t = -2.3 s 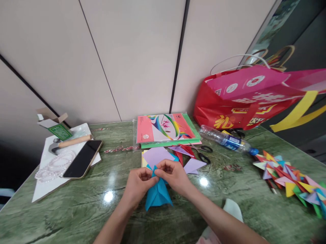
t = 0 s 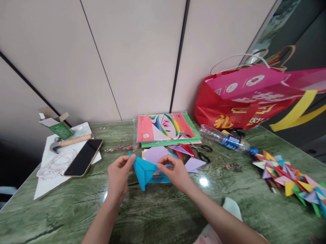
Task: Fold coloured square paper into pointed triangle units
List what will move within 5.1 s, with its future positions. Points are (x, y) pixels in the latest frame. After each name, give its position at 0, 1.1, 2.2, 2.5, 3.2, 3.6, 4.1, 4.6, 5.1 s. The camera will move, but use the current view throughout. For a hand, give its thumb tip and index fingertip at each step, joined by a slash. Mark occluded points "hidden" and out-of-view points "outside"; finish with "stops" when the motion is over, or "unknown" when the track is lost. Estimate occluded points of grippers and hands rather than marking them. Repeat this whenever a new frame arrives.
blue folded origami paper: (144, 170) (154, 174) (153, 173) (152, 173) (153, 171) (154, 172) (153, 179) (157, 173) (155, 174)
left hand: (136, 156)/(135, 160) (152, 167)/(154, 161) (150, 167)/(154, 159) (149, 167)/(148, 160) (150, 168)/(150, 165) (151, 167)/(152, 170) (155, 168)/(156, 169) (157, 171)/(160, 170) (153, 169)/(154, 167)
right hand: (158, 165)/(160, 165) (156, 169)/(157, 162) (155, 167)/(156, 172) (155, 171)/(157, 174) (154, 170)/(153, 173) (155, 171)/(157, 170) (154, 171)/(157, 167) (157, 167)/(158, 168) (158, 166)/(159, 161)

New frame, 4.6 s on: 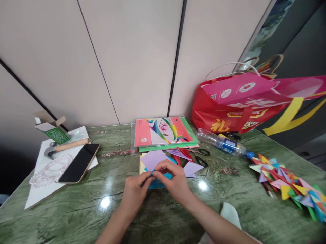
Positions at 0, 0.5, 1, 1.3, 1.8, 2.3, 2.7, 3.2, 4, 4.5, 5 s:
blue folded origami paper: (155, 179) (153, 179) (155, 177) (155, 176) (156, 177) (155, 176) (155, 177) (155, 178) (153, 183) (153, 185) (153, 192)
left hand: (155, 177)/(158, 176) (151, 175)/(152, 173) (150, 177)/(156, 176) (149, 178)/(156, 178) (150, 178)/(156, 179) (149, 178)/(155, 178) (150, 178)/(156, 178) (151, 177)/(154, 178) (152, 173)/(153, 174) (154, 175)/(155, 180) (156, 176)/(155, 179)
right hand: (155, 172)/(156, 173) (155, 171)/(157, 167) (158, 174)/(157, 173) (158, 175)/(157, 174) (159, 175)/(157, 175) (159, 176)/(158, 176) (160, 175)/(158, 176) (159, 176)/(156, 177) (156, 173)/(157, 169) (156, 173)/(156, 170) (158, 168)/(154, 163)

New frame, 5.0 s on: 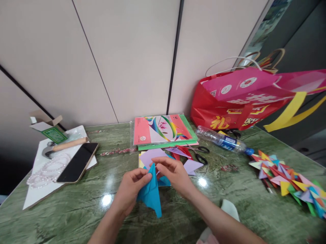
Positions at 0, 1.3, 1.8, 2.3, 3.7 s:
blue folded origami paper: (151, 190) (156, 175) (156, 179) stops
left hand: (154, 175)/(153, 177) (142, 171)/(145, 171) (142, 172)/(146, 173) (145, 173)/(148, 176) (144, 174)/(148, 179)
right hand: (156, 167)/(152, 162) (154, 174)/(154, 172) (154, 175)/(155, 173) (152, 178)/(151, 175) (154, 178)/(155, 179)

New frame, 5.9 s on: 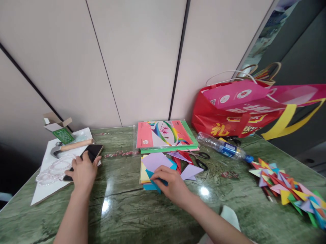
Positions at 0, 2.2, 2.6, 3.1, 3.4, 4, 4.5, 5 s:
left hand: (97, 155)/(88, 152) (82, 179)/(66, 186) (115, 150)/(114, 160) (158, 169)/(157, 176) (157, 167)/(153, 175) (157, 167)/(153, 175) (155, 167)/(153, 169) (155, 170)/(153, 169)
right hand: (155, 180)/(150, 182) (154, 182)/(150, 183) (156, 177)/(153, 177) (155, 175)/(157, 170) (156, 174)/(156, 171) (157, 173)/(156, 169) (156, 175)/(155, 169) (159, 174)/(153, 171)

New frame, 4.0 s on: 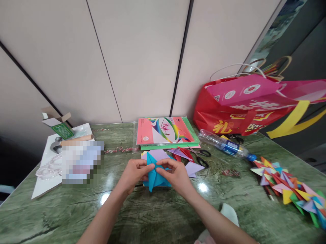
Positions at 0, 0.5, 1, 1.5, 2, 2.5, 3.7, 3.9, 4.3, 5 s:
blue folded origami paper: (154, 173) (152, 173) (150, 173) (151, 176) (153, 172) (156, 166) (162, 170) (162, 170) (163, 170) (165, 167)
left hand: (156, 165)/(153, 172) (155, 164)/(153, 166) (155, 167)/(153, 166) (155, 174)/(152, 171) (158, 176)/(154, 172) (155, 175)/(157, 171) (167, 177)/(159, 181) (168, 177)/(164, 181) (173, 176)/(169, 184) (173, 183)/(179, 181)
right hand: (157, 170)/(156, 166) (156, 172)/(154, 166) (159, 171)/(152, 168) (158, 175)/(155, 174) (154, 178)/(160, 169) (158, 171)/(158, 168) (158, 166)/(162, 170) (158, 166)/(163, 171) (159, 165)/(166, 173) (162, 162)/(167, 168)

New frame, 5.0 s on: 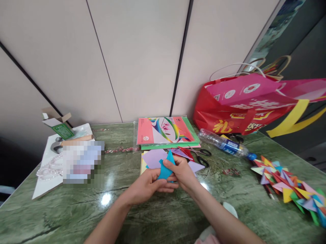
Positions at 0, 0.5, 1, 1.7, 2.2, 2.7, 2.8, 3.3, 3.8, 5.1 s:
blue folded origami paper: (166, 167) (166, 172) (166, 173) (159, 159) (161, 158) (163, 157) (163, 157) (165, 162) (163, 165) (163, 165)
left hand: (174, 182)/(180, 180) (171, 177)/(169, 187) (175, 186)/(178, 193) (165, 167)/(165, 173) (164, 167)/(165, 174) (163, 168)/(163, 178) (163, 169)/(163, 179) (157, 162)/(159, 168) (157, 166)/(158, 168) (148, 163)/(149, 159)
right hand: (163, 161)/(168, 167) (159, 165)/(165, 170) (160, 164)/(167, 172) (166, 158)/(168, 163) (163, 163)/(162, 163) (164, 158)/(165, 162) (164, 157)/(166, 161) (165, 157)/(166, 155) (163, 158)/(164, 161) (162, 158)/(164, 166)

